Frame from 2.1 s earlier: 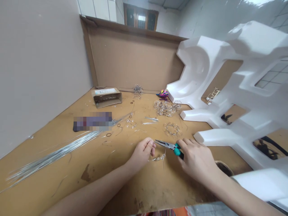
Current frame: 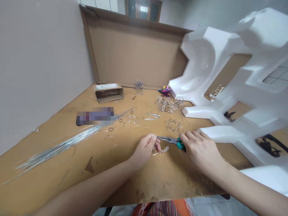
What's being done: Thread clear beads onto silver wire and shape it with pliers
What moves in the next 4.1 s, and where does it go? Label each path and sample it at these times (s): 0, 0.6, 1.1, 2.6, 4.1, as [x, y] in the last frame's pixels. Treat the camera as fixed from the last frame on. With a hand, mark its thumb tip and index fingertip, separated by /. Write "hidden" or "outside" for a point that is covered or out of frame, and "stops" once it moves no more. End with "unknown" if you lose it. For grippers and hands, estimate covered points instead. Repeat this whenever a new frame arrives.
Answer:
teal-handled needle-nose pliers: [177, 142] [172, 146] [173, 147] [179, 153] [179, 153]
silver wire loop with clear beads: [161, 149] [158, 153] [157, 154] [156, 151] [156, 147]
left hand: [157, 136]/[160, 143] [156, 137]/[156, 144] [158, 140]/[157, 145] [157, 135]/[154, 137] [153, 132]/[155, 136]
right hand: [184, 142]/[185, 145] [178, 150]/[178, 148] [182, 151]/[178, 148] [161, 137]/[162, 142] [159, 135]/[160, 138]

